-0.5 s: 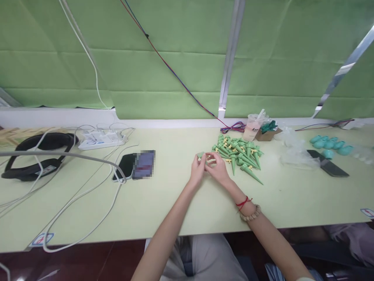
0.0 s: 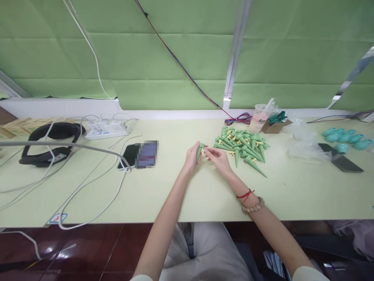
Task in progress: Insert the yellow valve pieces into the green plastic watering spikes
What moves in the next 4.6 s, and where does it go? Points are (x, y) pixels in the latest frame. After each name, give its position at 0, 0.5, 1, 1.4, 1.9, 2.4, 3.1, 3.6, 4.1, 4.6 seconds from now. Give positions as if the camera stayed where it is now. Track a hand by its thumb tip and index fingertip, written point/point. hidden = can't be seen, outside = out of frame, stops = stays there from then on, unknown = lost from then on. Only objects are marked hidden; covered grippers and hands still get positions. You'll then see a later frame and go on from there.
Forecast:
green plastic watering spike: (199, 152) (201, 153) (200, 152) (199, 150) (200, 147) (189, 147) (193, 150) stops
small yellow valve piece: (203, 151) (204, 154) (203, 154) (204, 156) (204, 153) (194, 153) (199, 154) stops
left hand: (200, 141)/(209, 148) (203, 143)/(207, 149) (200, 142)/(205, 150) (206, 147)/(204, 147) (207, 146)/(204, 142) (194, 147)/(194, 144) (200, 149)/(198, 148) (196, 147)/(197, 147) (200, 149)/(199, 148) (198, 149)/(199, 148)
right hand: (205, 152)/(203, 151) (203, 155)/(205, 156) (203, 154)/(203, 154) (205, 153)/(206, 154) (205, 150)/(206, 153) (196, 151)/(196, 155) (199, 154)/(201, 155) (199, 156)/(200, 153) stops

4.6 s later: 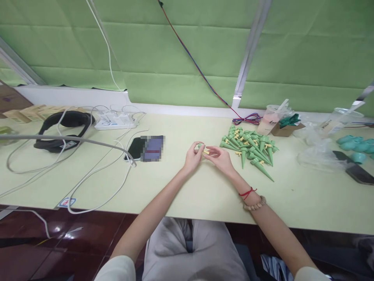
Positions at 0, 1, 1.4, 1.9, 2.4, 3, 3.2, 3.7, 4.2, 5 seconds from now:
green plastic watering spike: (199, 148) (201, 147) (206, 150) (202, 151) (203, 149) (202, 152) (204, 149) (195, 147) (193, 146) (190, 147)
small yellow valve piece: (206, 151) (206, 152) (210, 155) hidden hidden (209, 156) (208, 154) (205, 150) (209, 150) (214, 155)
left hand: (205, 146)/(205, 145) (205, 145)/(205, 147) (207, 143)/(207, 149) (205, 144)/(204, 153) (204, 143)/(203, 148) (206, 145)/(205, 152) (206, 144)/(204, 147) (204, 143)/(203, 147) (200, 143)/(200, 146) (192, 149)/(188, 140)
right hand: (205, 154)/(205, 150) (204, 153)/(206, 152) (205, 153)/(208, 157) (204, 155)/(205, 160) (204, 150)/(206, 154) (206, 157)/(208, 157) (205, 152)/(205, 152) (204, 151)/(204, 151) (210, 149)/(211, 151) (251, 146)/(253, 140)

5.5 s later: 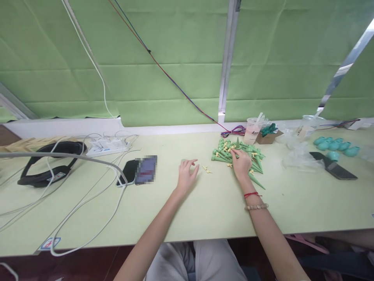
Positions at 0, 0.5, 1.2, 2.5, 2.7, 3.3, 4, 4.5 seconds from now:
green plastic watering spike: hidden (242, 151) (196, 166) (193, 164) stops
right hand: (234, 150)/(234, 149) (240, 149)/(241, 145) (202, 162)/(204, 157) (198, 167)/(201, 171) (200, 172)/(200, 177) (198, 169)/(200, 168) (199, 169)/(199, 172) (198, 169)/(198, 168)

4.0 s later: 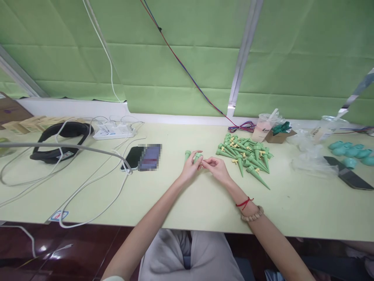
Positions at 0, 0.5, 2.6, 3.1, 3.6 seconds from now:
left hand: (205, 156)/(204, 153) (203, 155)/(203, 152) (205, 155)/(203, 159) (198, 151)/(203, 156) (203, 155)/(204, 161)
right hand: (203, 162)/(202, 165) (202, 162)/(202, 161) (200, 163)/(204, 167) (202, 159)/(200, 163) (198, 169)/(200, 168)

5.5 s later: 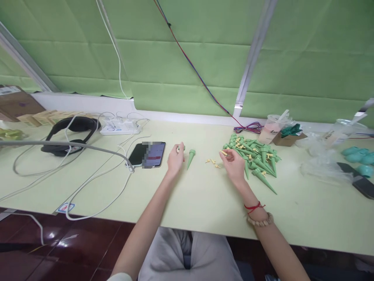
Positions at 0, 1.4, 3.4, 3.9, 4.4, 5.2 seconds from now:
green plastic watering spike: hidden (189, 153) (183, 159) stops
green plastic watering spike: hidden (262, 152) hidden hidden hidden (200, 164)
small yellow valve piece: (224, 154) (212, 172) hidden hidden hidden hidden
small yellow valve piece: hidden hidden hidden (201, 160) (203, 164) (201, 168)
right hand: (221, 153)/(223, 153) (260, 151)/(265, 146) (214, 157)/(212, 163) (206, 160)/(203, 166) (204, 163)/(203, 163) (202, 168)/(199, 173)

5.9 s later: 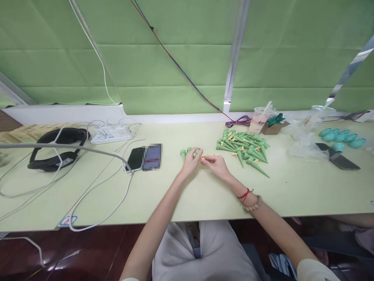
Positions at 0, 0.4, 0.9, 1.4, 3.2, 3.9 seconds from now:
green plastic watering spike: (197, 153) (196, 153) (195, 153) (195, 153) (201, 155) (202, 158)
right hand: (201, 160)/(200, 159) (200, 161)/(202, 157) (202, 160)/(202, 156) (202, 160)/(202, 157) (203, 155)/(201, 160) (201, 164)/(200, 169)

